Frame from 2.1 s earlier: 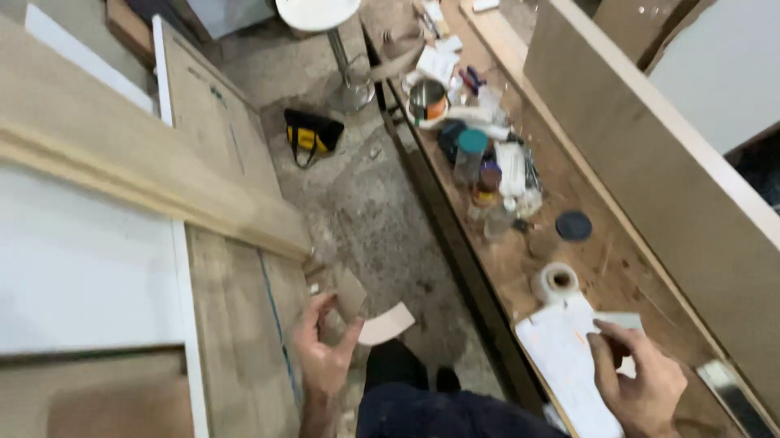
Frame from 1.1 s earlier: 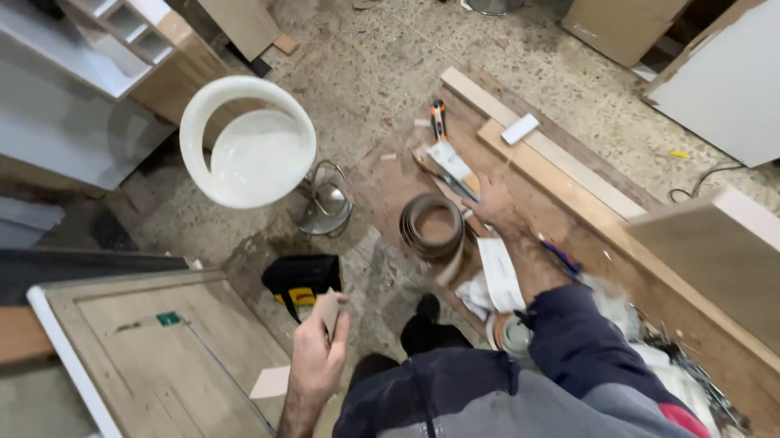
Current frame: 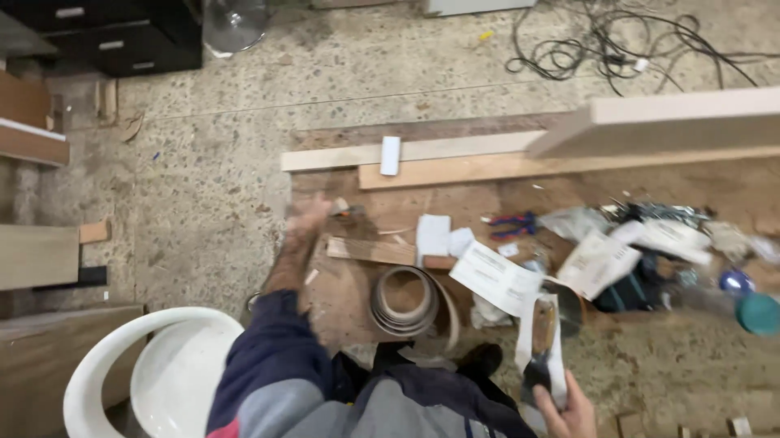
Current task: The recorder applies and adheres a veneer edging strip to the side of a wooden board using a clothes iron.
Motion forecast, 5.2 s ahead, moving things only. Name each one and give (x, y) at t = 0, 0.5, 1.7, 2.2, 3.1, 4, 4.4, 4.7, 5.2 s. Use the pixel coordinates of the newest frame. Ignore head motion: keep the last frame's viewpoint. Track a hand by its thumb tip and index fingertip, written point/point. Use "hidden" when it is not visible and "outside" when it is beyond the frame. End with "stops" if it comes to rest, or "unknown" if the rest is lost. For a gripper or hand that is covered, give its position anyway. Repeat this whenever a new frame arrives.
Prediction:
beige veneer edging strip: (433, 390) outside outside outside outside outside outside outside outside
white folded sandpaper strip: (529, 341) outside outside outside outside outside outside outside outside
wooden-handled putty knife: (541, 346) outside outside outside outside outside outside stops
orange and black utility knife: (349, 212) outside outside hidden hidden outside stops
left hand: (332, 209)/(331, 202) outside/(729, 428) outside outside outside outside outside outside outside
right hand: (539, 387)/(545, 367) outside outside outside outside outside outside outside outside

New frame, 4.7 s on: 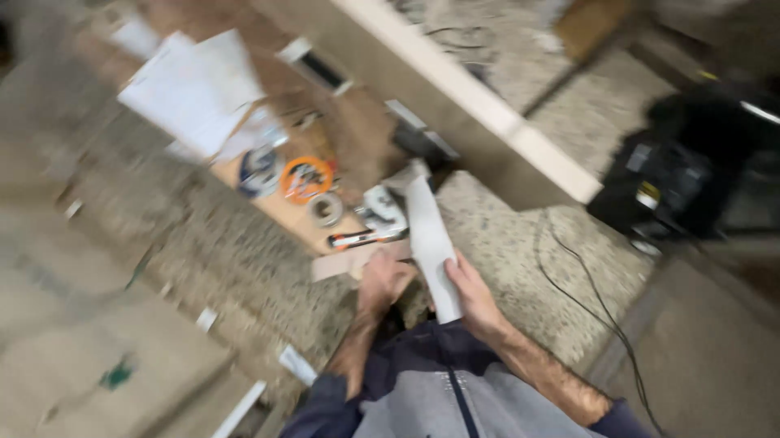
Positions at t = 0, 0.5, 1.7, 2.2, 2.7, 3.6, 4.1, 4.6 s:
beige veneer edging strip: (358, 258) (449, 259) stops
white folded sandpaper strip: (430, 247) (503, 266) (632, 273) (620, 245) (588, 183) (596, 180) (631, 166) (620, 173)
left hand: (396, 272)/(394, 253) (493, 295)/(488, 254) (626, 321)/(607, 260) (588, 274)/(591, 218) (522, 175)/(548, 125) (525, 172)/(552, 126) (521, 175)/(548, 132) (527, 174)/(553, 127)
right hand: (448, 262)/(433, 250) (521, 301)/(508, 263) (623, 320)/(616, 304) (606, 275)/(615, 267) (569, 208)/(584, 205) (572, 202)/(578, 202) (587, 198)/(597, 196) (590, 198)/(592, 199)

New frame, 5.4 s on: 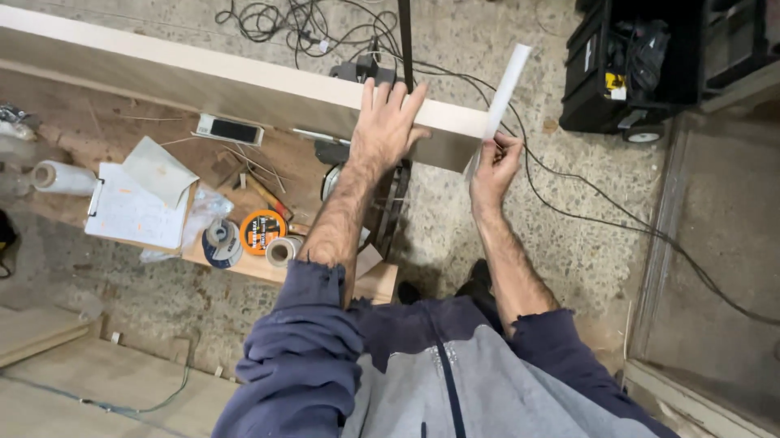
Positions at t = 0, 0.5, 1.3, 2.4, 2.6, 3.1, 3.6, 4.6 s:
white folded sandpaper strip: (501, 103) (523, 76) (510, 63) (518, 76) (510, 110) (517, 71) (488, 210) (592, 116)
left hand: (426, 139)/(421, 85) (428, 144)/(424, 90) (429, 144)/(424, 91) (429, 142)/(426, 91) (430, 143)/(426, 91) (429, 145)/(426, 94) (431, 142)/(427, 85) (492, 127)/(475, 109)
right hand: (490, 138)/(495, 136) (501, 128)/(505, 125) (504, 108)/(504, 105) (503, 125)/(504, 126) (500, 134)/(503, 132) (503, 124)/(505, 123) (489, 231)/(493, 230) (612, 134)/(611, 131)

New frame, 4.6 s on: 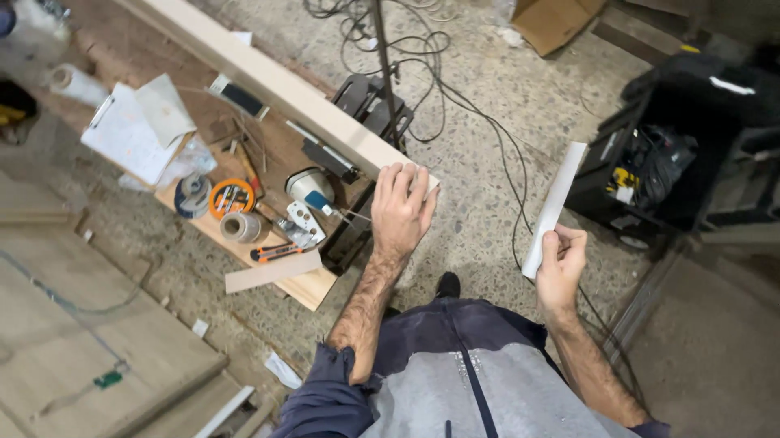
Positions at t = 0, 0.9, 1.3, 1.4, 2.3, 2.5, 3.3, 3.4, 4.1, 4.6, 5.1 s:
beige veneer edging strip: (273, 271) (273, 271) (273, 271) (273, 271) (348, 279) (418, 259) (445, 203) (446, 204) (443, 197) stops
white folded sandpaper strip: (555, 207) (389, 214) (266, 217) (255, 185) (281, 155) stops
left hand: (433, 189)/(421, 169) (368, 261)/(389, 239) (254, 248)/(262, 244) (238, 222)/(237, 221) (380, 281)/(379, 274) (422, 257)/(417, 247) (443, 205)/(438, 199) (444, 204)/(437, 198) (438, 208)/(435, 193) (442, 196)/(424, 208) (448, 183)/(429, 208)
right hand: (551, 234)/(553, 231) (391, 270)/(395, 254) (304, 276)/(308, 267) (310, 268)/(326, 253) (391, 299)/(389, 260) (447, 276)/(439, 257) (440, 219)/(438, 209) (440, 218)/(441, 209) (436, 211)/(435, 208) (445, 205)/(445, 203) (440, 203)/(434, 199)

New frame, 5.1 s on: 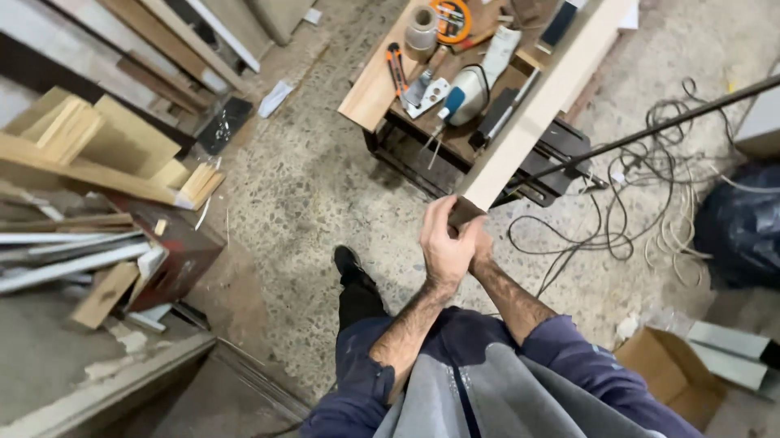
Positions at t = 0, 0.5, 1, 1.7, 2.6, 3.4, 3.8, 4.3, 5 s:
beige veneer edging strip: (463, 213) (464, 214) (466, 212) (464, 211) (487, 211) (454, 221) (450, 215) (459, 216) (459, 219)
left hand: (481, 215)/(453, 196) (484, 218)/(457, 197) (484, 216)/(456, 197) (482, 214)/(455, 196) (482, 216)/(457, 197) (468, 220)/(450, 198) (448, 213)/(440, 204) (445, 217)/(443, 208) (446, 219)/(437, 212)
right hand: (451, 232)/(454, 226) (441, 230)/(445, 213) (450, 225)/(436, 220) (443, 219)/(433, 222) (497, 224)/(509, 207) (468, 213)/(480, 196) (466, 208)/(480, 193) (473, 206)/(492, 191) (476, 212)/(464, 191)

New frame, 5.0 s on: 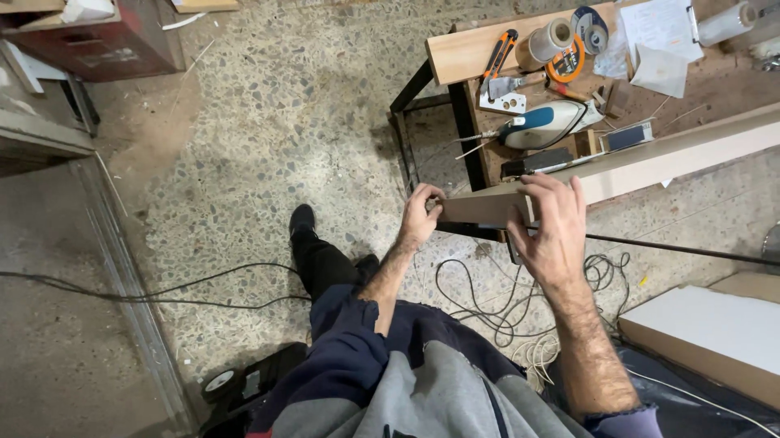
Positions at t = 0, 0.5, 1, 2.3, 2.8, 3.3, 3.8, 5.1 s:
beige veneer edging strip: (480, 211) (476, 210) (483, 210) (480, 206) (483, 190) (483, 190) (462, 198) (441, 226)
white and blue clothes iron: (542, 124) (542, 124) (542, 124) (542, 124) (542, 124) (542, 124) (542, 124) (524, 72)
left hand: (441, 207)/(440, 195) (447, 222)/(443, 205) (452, 224)/(447, 204) (454, 209)/(446, 198) (453, 203)/(468, 186) (459, 203)/(464, 187) (458, 204)/(464, 186) (426, 234)/(436, 228)
right hand: (511, 213)/(524, 186) (507, 215)/(512, 200) (509, 228)/(513, 202) (500, 237)/(519, 202) (492, 217)/(508, 187) (509, 207)/(509, 195) (503, 180)/(508, 171) (476, 73)/(478, 88)

